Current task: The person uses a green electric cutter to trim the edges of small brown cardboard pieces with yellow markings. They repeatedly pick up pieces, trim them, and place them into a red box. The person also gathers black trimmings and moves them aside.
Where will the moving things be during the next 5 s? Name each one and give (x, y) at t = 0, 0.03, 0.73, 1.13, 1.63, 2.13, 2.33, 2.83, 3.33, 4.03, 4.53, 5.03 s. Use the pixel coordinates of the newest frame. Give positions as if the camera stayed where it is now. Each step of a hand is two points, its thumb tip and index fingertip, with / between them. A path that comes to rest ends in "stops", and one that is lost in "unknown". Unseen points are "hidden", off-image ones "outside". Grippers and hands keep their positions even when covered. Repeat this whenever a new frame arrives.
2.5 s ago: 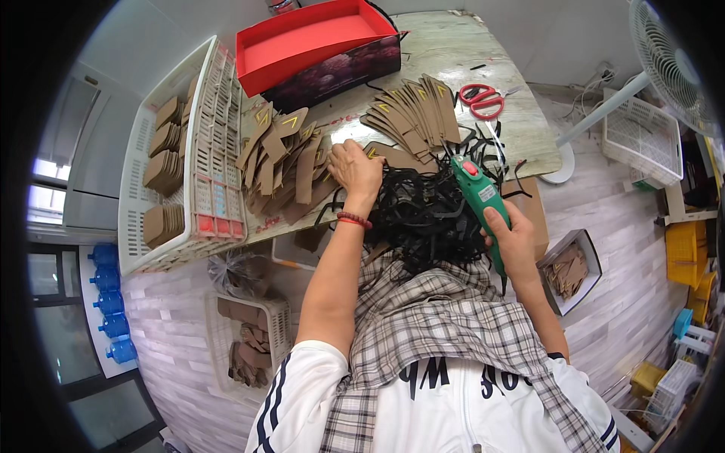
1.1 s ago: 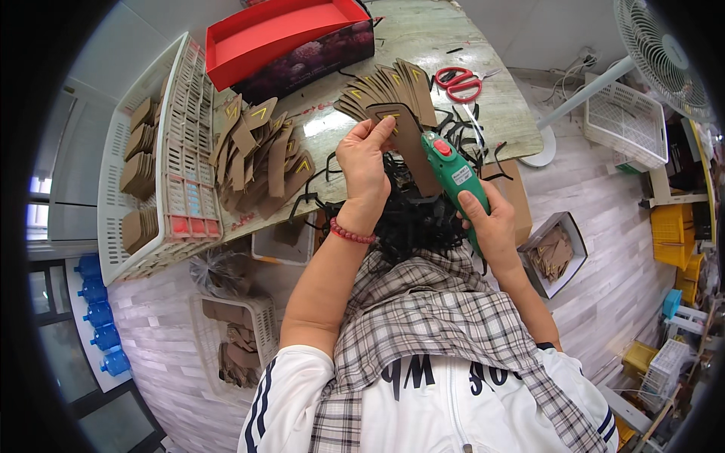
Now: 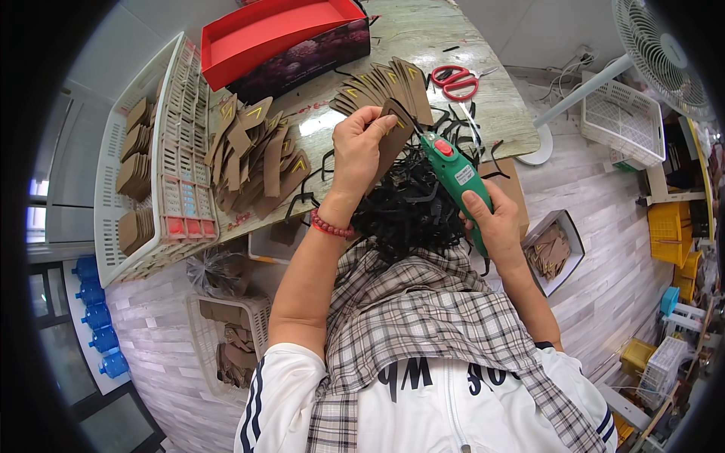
green electric cutter: (458, 178) (458, 178) (458, 179) (459, 175) (473, 172) (464, 186) (460, 189) (456, 188) (457, 186) (464, 187) (476, 189) (474, 188)
brown cardboard piece with yellow mark: (391, 138) (391, 138) (393, 145) (395, 155) (371, 133) (389, 108) (367, 102) (366, 102) (362, 102) (231, 132) stops
left hand: (393, 117)/(394, 121) (392, 118)/(394, 120) (398, 121)/(400, 124) (407, 134)/(408, 137) (374, 97)/(368, 100) (395, 143)/(394, 141) (392, 137)/(392, 132) (395, 138)/(393, 131) (395, 134)/(393, 127) (276, 96)/(279, 96) (398, 78)/(372, 74) (351, 99)/(332, 101)
right hand: (464, 194)/(462, 188) (464, 194)/(462, 188) (463, 196)/(461, 189) (464, 192)/(462, 186) (480, 185)/(474, 186) (469, 202)/(468, 196) (466, 205)/(466, 198) (464, 204)/(463, 198) (464, 202)/(463, 196) (470, 202)/(467, 197) (482, 202)/(479, 200) (479, 199)/(475, 199)

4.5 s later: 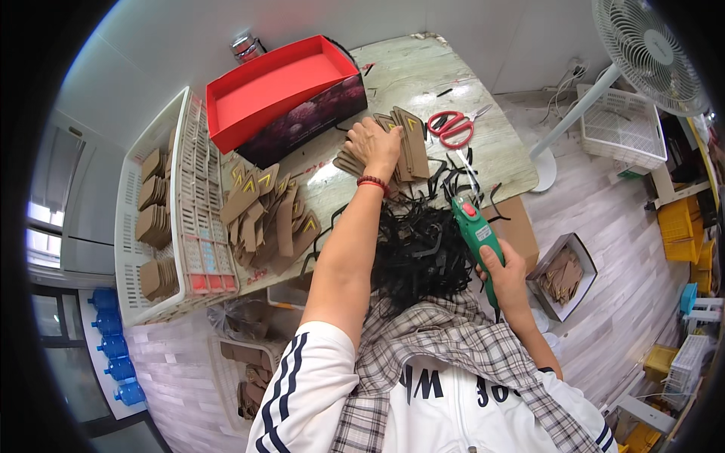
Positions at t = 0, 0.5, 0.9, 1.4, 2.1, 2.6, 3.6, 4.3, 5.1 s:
green electric cutter: (477, 234) (476, 233) (476, 236) (474, 228) (467, 217) (458, 234) (464, 235) (463, 238) (474, 236)
brown cardboard piece with yellow mark: hidden (424, 151) (424, 151) (412, 156) (417, 174) (413, 202) (413, 222) (407, 214) (283, 182)
left hand: (397, 128)/(373, 126) (355, 154)/(338, 156) (417, 131)/(402, 120) (412, 145)/(411, 121) (397, 148)/(395, 148) (394, 174)/(394, 175) (408, 195)/(412, 194) (408, 196)/(412, 195) (280, 163)/(284, 161)
right hand: (482, 248)/(481, 244) (481, 244)/(478, 243) (481, 248)/(480, 244) (479, 242)/(478, 240) (472, 232)/(471, 225) (462, 251)/(462, 241) (468, 252)/(467, 242) (468, 257)/(467, 246) (477, 252)/(476, 242)

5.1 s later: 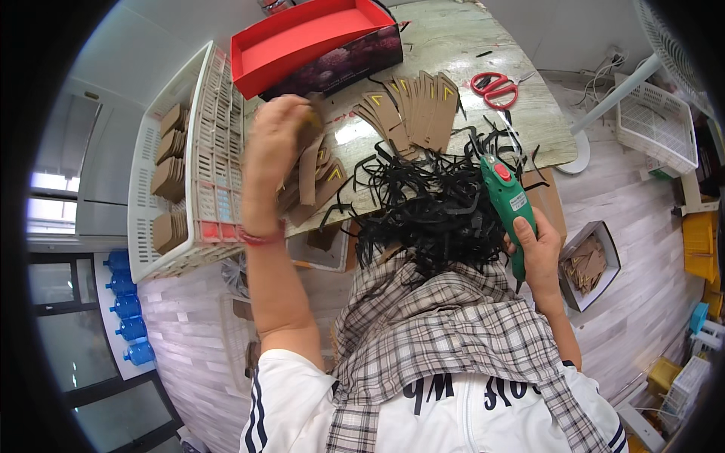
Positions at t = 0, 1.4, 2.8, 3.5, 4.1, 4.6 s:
green electric cutter: (510, 202) (498, 187) (506, 195) (511, 192) (516, 199) (517, 197)
brown cardboard piece with yellow mark: (304, 127) (267, 141) (267, 141) (267, 141) hidden hidden
brown cardboard piece with yellow mark: (443, 111) (462, 132) (454, 147) (458, 160) (257, 131) hidden
left hand: (301, 108)/(306, 107) (435, 106)/(437, 108) (445, 129)/(452, 129) (455, 148)/(453, 146) (254, 107)/(251, 97) (438, 98)/(430, 74)
right hand: (513, 219)/(510, 209) (504, 205)/(503, 199) (511, 213)/(507, 204) (515, 210)/(511, 201) (521, 214)/(515, 205) (522, 214)/(517, 209)

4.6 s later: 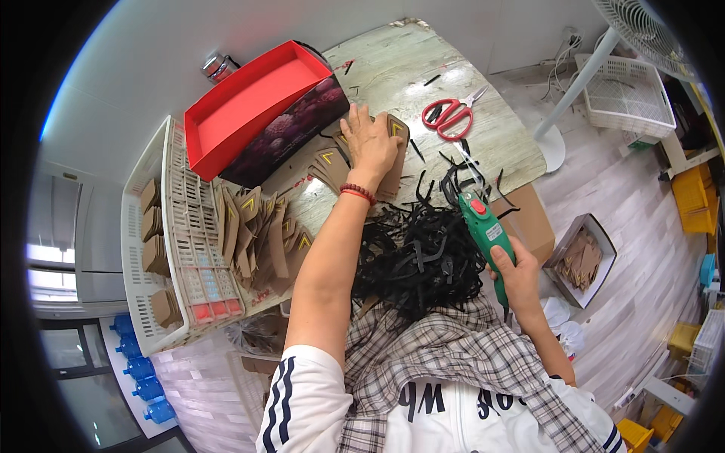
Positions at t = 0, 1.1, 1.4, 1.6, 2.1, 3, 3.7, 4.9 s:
green electric cutter: (487, 231) (477, 231) (479, 229) (481, 228) (476, 234) (488, 227) (476, 242) (482, 243)
brown cardboard piece with yellow mark: (394, 156) (428, 211) (432, 218) (430, 223) (408, 209) (408, 202) (361, 200) (227, 243)
left hand: (397, 139)/(384, 116) (413, 173)/(413, 176) (419, 182)/(419, 188) (423, 186)/(424, 189) (407, 177)/(413, 176) (409, 173)/(407, 170) (397, 198)/(403, 195) (275, 181)/(279, 178)
right hand: (493, 248)/(490, 241) (482, 250)/(481, 239) (483, 249)/(482, 238) (485, 248)/(483, 238) (482, 253)/(481, 241) (493, 248)/(489, 237) (483, 261)/(484, 248) (487, 261)/(487, 249)

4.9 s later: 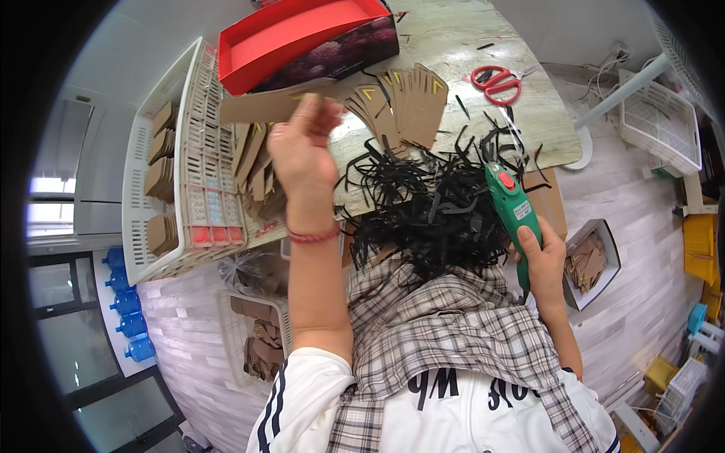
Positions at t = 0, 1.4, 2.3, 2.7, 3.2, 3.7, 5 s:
green electric cutter: (514, 210) (500, 188) (509, 190) stops
brown cardboard piece with yellow mark: (427, 109) (456, 136) (462, 160) (452, 145) (462, 160) (438, 161) hidden
left hand: (311, 100)/(315, 99) (432, 106)/(427, 108) (451, 135)/(449, 132) (442, 127)/(444, 121) (456, 143)/(459, 138) (440, 143)/(439, 139) (433, 91)/(423, 89)
right hand: (518, 228)/(517, 217) (505, 209)/(505, 199) (512, 211)/(510, 200) (510, 215)/(507, 204) (516, 213)/(512, 202) (512, 216)/(510, 202) (513, 210)/(511, 205)

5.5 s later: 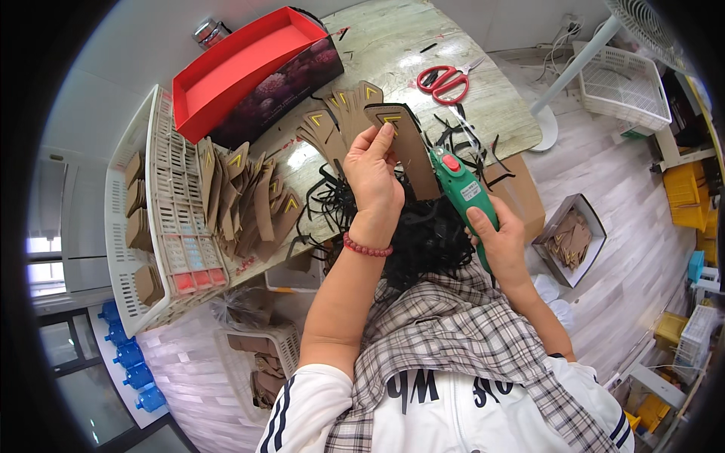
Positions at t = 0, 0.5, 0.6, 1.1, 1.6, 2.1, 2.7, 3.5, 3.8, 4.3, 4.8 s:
brown cardboard piece with yellow mark: (410, 149) (425, 163) (425, 167) (403, 151) (412, 162) (402, 168) (205, 169) hidden hidden hidden hidden
brown cardboard piece with yellow mark: (367, 97) (367, 97) (367, 97) (367, 97) (367, 97) (367, 97) (367, 97) (382, 105) (400, 130) (413, 161) (412, 174)
left hand: (386, 125)/(384, 125) (404, 139)/(404, 139) (408, 142)/(406, 141) (396, 135)/(397, 129) (409, 146)/(412, 141) (404, 151)/(405, 149) (201, 146)/(204, 143) (378, 93)/(371, 87) (373, 109)/(371, 110) (394, 139)/(392, 140) (402, 152)/(402, 149)

